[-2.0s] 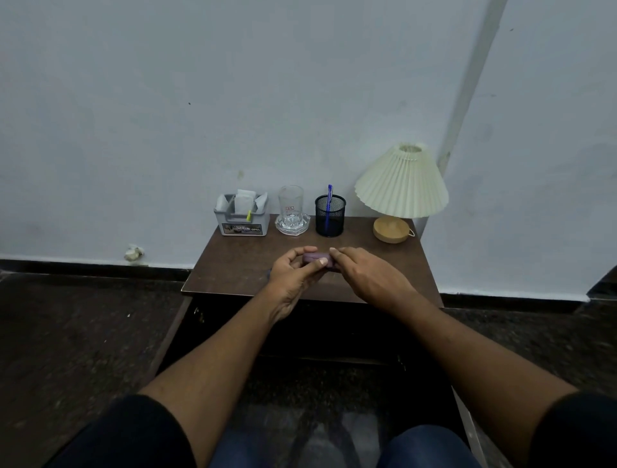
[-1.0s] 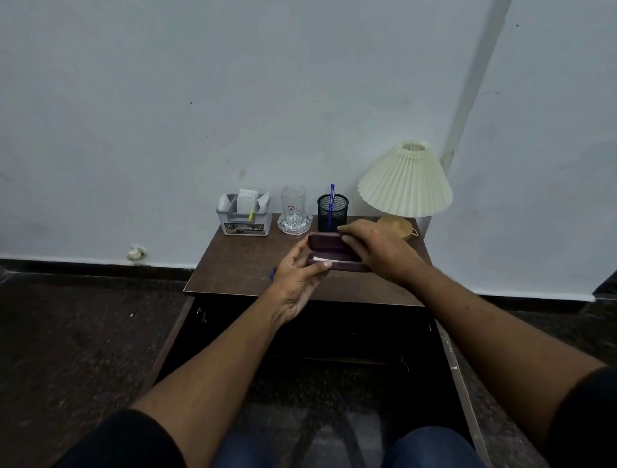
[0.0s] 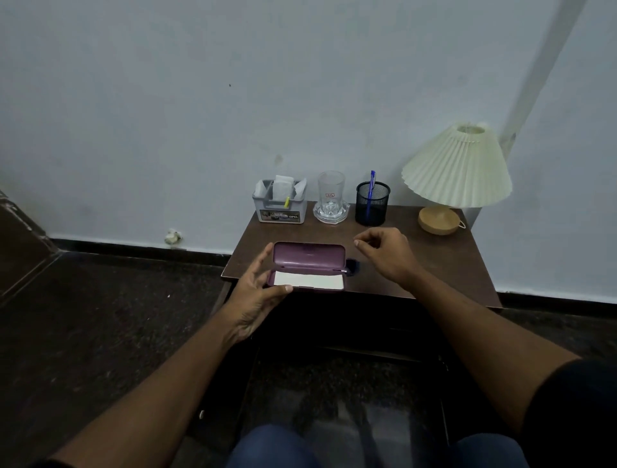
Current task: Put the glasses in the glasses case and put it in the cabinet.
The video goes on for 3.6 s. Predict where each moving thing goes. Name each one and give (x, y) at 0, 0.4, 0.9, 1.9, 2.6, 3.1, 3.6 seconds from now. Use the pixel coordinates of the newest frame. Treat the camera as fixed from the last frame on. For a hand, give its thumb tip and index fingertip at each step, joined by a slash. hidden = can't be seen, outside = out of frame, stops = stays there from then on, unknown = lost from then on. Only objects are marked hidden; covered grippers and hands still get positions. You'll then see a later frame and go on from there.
purple glasses case: (308, 266) (278, 271) (286, 274) (373, 245) (379, 248) (382, 265) (380, 264)
blue-framed glasses: (350, 267) (350, 267) (333, 249) (408, 272) (429, 274) hidden hidden
left hand: (293, 293)/(279, 247) (266, 296)/(251, 257) (274, 299)/(257, 260) (362, 278)/(340, 229) (369, 277)/(344, 231) (362, 273)/(351, 243) (365, 264)/(351, 246)
right hand: (357, 241)/(356, 243) (337, 261)/(336, 248) (352, 255)/(348, 251) (373, 259)/(368, 246) (420, 225)/(423, 226) (420, 235)/(402, 251) (393, 261)/(400, 253)

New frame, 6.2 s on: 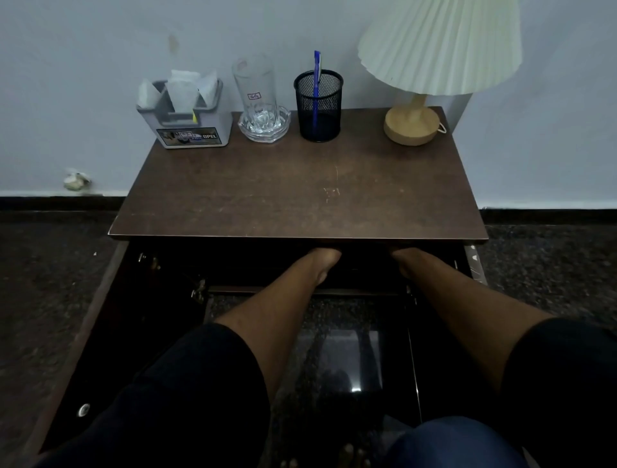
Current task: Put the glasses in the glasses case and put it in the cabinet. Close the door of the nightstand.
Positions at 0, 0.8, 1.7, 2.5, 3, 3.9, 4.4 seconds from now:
left brown cabinet door: (121, 338) (121, 338) (137, 350) (188, 314) (217, 301) (217, 271) (212, 283)
right brown cabinet door: (461, 357) (461, 357) (487, 368) (389, 323) (377, 298) (377, 276) (381, 284)
left hand: (342, 245)/(341, 244) (166, 293)/(179, 288) (122, 428)/(127, 447) (217, 354)/(217, 365) (253, 311)/(254, 310) (274, 253)/(268, 259) (270, 261)/(270, 270)
right hand: (388, 251)/(390, 247) (410, 274)/(407, 284) (505, 411)/(507, 418) (353, 377)/(345, 374) (323, 309)/(321, 317) (313, 255)/(310, 269) (314, 260)/(314, 275)

